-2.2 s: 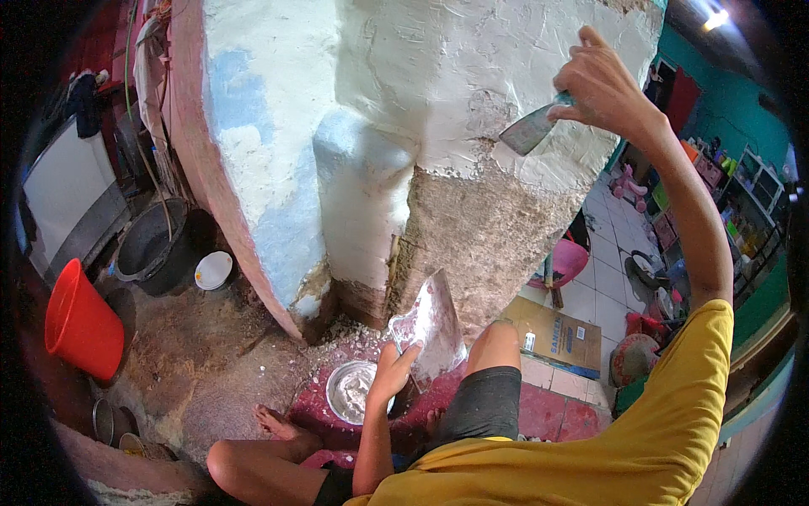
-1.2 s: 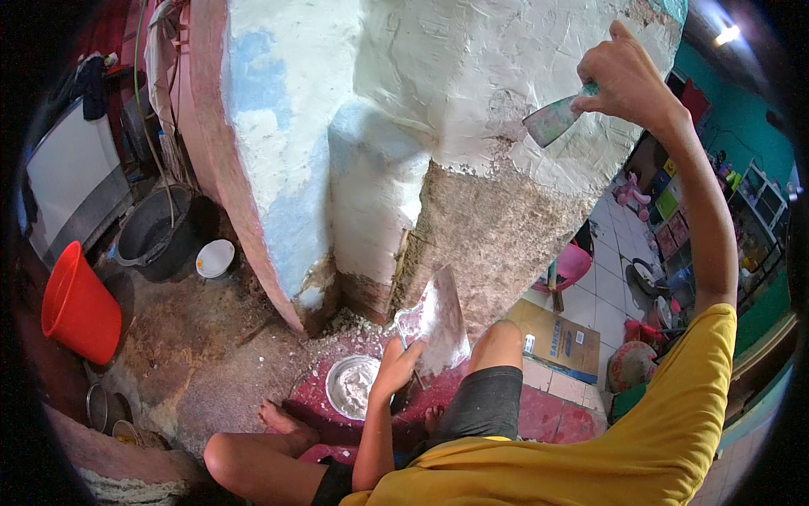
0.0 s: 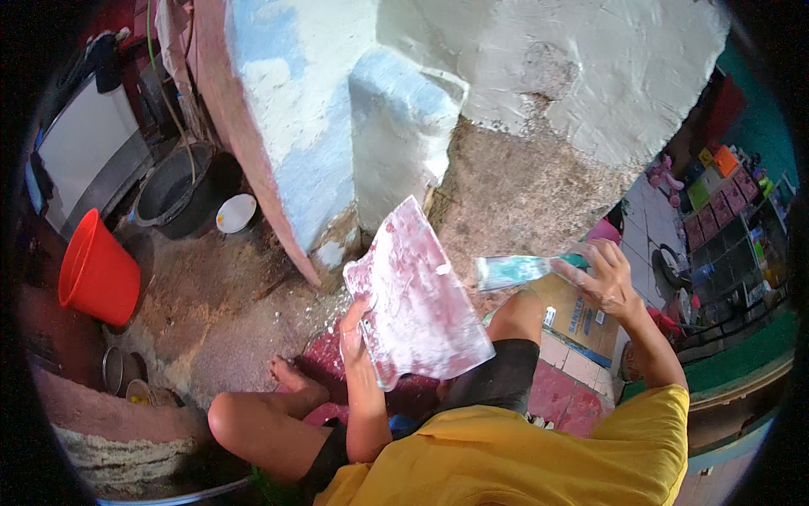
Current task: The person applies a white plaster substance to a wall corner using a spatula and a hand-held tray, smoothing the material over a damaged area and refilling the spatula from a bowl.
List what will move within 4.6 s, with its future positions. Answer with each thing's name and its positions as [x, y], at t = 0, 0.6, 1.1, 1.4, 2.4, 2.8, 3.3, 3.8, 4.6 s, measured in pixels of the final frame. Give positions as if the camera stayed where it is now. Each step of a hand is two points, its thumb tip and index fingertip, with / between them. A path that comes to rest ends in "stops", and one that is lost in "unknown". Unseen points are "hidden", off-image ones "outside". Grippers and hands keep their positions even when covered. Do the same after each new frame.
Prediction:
putty spatula with teal handle: [531, 268] [578, 155] [589, 144] [610, 148] [603, 153] [603, 155] [605, 167] [644, 193] [608, 150]
left hand: [370, 304]/[383, 283] [384, 297]/[380, 281] stops
right hand: [581, 270]/[562, 255] [614, 192]/[607, 167] [622, 181]/[617, 155] [641, 188]/[639, 163] [634, 196]/[635, 173] [632, 201]/[637, 178] [630, 210]/[638, 188] [658, 234]/[666, 213] [636, 193]/[638, 167]

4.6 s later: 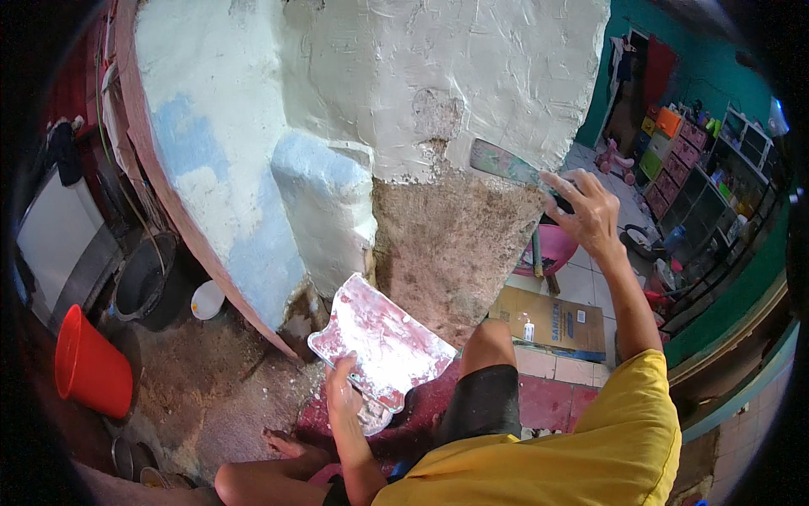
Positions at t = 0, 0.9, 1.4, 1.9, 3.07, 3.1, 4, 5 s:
putty spatula with teal handle: [520, 171] [612, 170] [632, 162] [570, 152] [529, 261] [523, 282] [574, 264] [567, 188]
flat plaster-smeared tray: [379, 343] [381, 341] [387, 339] [392, 346] [397, 334] [395, 332] [407, 338] [410, 344]
left hand: [351, 359]/[345, 342] [353, 359]/[347, 343] [357, 355]/[351, 335] [362, 362]/[355, 341] [354, 345]/[359, 335] [353, 343]/[355, 330] [379, 354]/[370, 331] [383, 362]/[376, 340]
right hand: [559, 201]/[552, 177] [633, 203]/[637, 182] [647, 192]/[652, 172] [574, 193]/[574, 177] [542, 296]/[544, 272] [540, 305]/[539, 281] [569, 278]/[565, 255] [581, 210]/[562, 212]

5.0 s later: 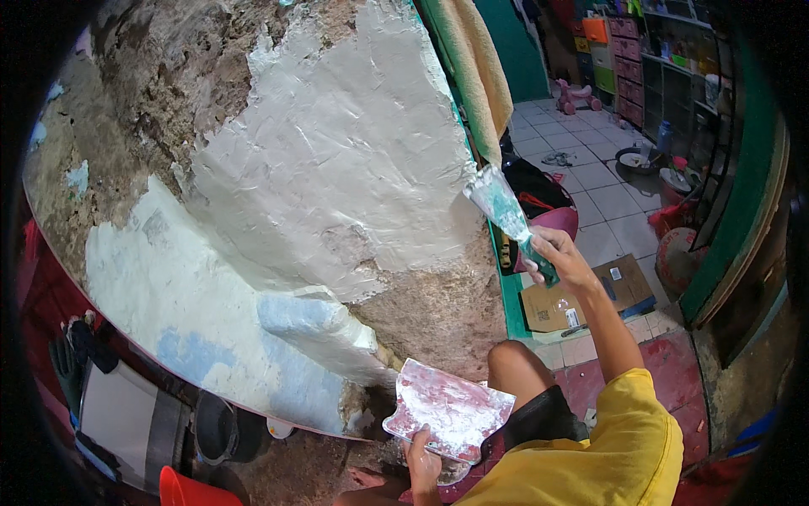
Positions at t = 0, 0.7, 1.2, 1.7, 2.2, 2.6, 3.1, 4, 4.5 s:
putty spatula with teal handle: [512, 221] [518, 237] [507, 226] [509, 213] [510, 217] [513, 217] [514, 214] [511, 237] [509, 233]
left hand: [429, 435]/[417, 418] [429, 430]/[422, 417] [435, 436]/[432, 427] [432, 428]/[424, 413] [432, 431]/[425, 417] [435, 437]/[430, 425] [430, 429]/[424, 415] [437, 438]/[435, 426] [436, 435]/[432, 425]
right hand: [535, 237]/[518, 246] [534, 259]/[523, 246] [521, 252]/[514, 231] [520, 252]/[527, 222] [513, 258]/[526, 230] [516, 258]/[527, 230] [516, 251]/[531, 223] [513, 265]/[529, 242] [510, 262]/[527, 240]

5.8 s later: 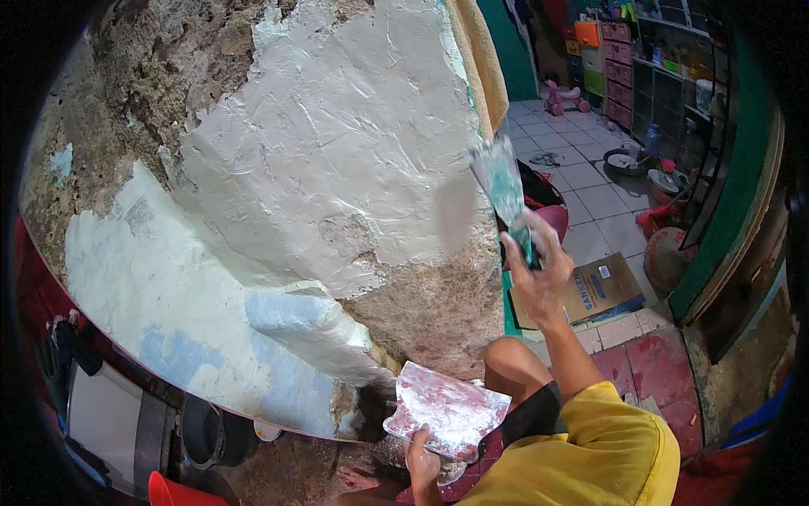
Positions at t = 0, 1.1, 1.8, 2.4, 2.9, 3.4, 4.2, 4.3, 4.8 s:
putty spatula with teal handle: [509, 202] [507, 250] [512, 269] [522, 253] [523, 247] [554, 239] [501, 196] [493, 193] [461, 182]
left hand: [431, 439]/[429, 427] [430, 439]/[420, 426] [433, 437]/[422, 426] [429, 440]/[422, 427] [415, 439]/[410, 428] [420, 439]/[413, 428] [417, 439]/[409, 426] [416, 438]/[406, 426] [426, 442]/[414, 429]
right hand: [508, 239]/[527, 213] [511, 277]/[524, 256] [517, 289]/[531, 270] [522, 276]/[535, 255] [527, 269]/[536, 246] [581, 255]/[571, 234] [546, 218]/[531, 195] [541, 213]/[524, 190] [520, 197]/[494, 174]

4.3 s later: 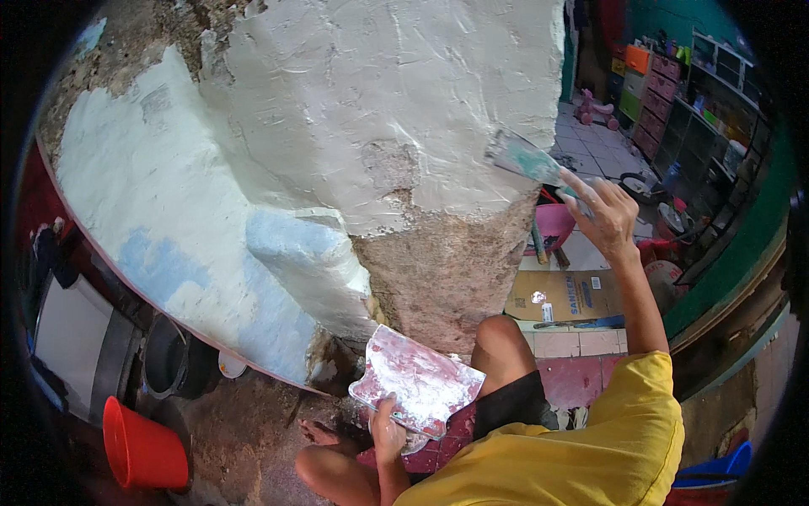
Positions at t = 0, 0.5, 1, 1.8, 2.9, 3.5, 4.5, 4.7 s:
putty spatula with teal handle: [538, 168] [515, 142] [589, 110] [534, 50] outside outside [379, 405] [393, 423]
flat plaster-smeared tray: [416, 379] [417, 377] [418, 375] [412, 374] [406, 378] [408, 376] [258, 456] [262, 468]
left hand: [393, 402]/[385, 386] [401, 407]/[391, 392] [399, 408]/[396, 393] [398, 408]/[393, 390] [394, 407]/[388, 390] [393, 403]/[386, 390] [265, 476]/[260, 468] [264, 488]/[263, 487]
right hand: [577, 202]/[571, 174] [567, 179]/[555, 149] [632, 147]/[613, 115] [596, 56]/[567, 42] [665, 23]/outside outside [426, 390]/[417, 387] [426, 419]/[416, 417]

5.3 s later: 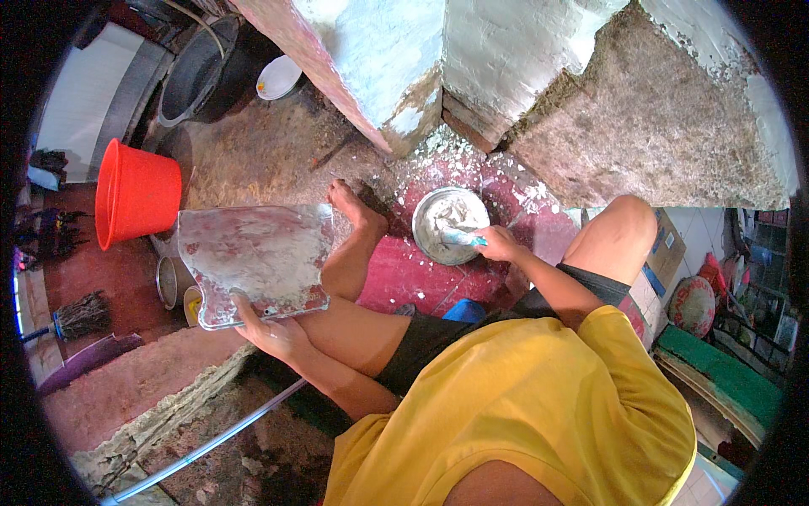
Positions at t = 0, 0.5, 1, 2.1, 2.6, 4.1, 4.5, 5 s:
putty spatula with teal handle: [465, 238] [467, 241] [465, 255] [462, 237] [440, 240] stops
flat plaster-smeared tray: [255, 262] [257, 261] [258, 261] [293, 283] [375, 249] [502, 241] [503, 241] [507, 236]
left hand: [233, 297]/[229, 287] [239, 297]/[233, 289] [237, 294]/[230, 286] [255, 323]/[255, 295] [356, 267]/[351, 240] [309, 10]/outside [312, 6]/outside [301, 8]/outside
right hand: [479, 247]/[472, 235] [485, 250]/[477, 246] [480, 260]/[474, 252] [469, 244]/[468, 231] [478, 197]/[469, 202] [534, 210]/[528, 212] [534, 208]/[527, 207] [537, 206]/[529, 206]

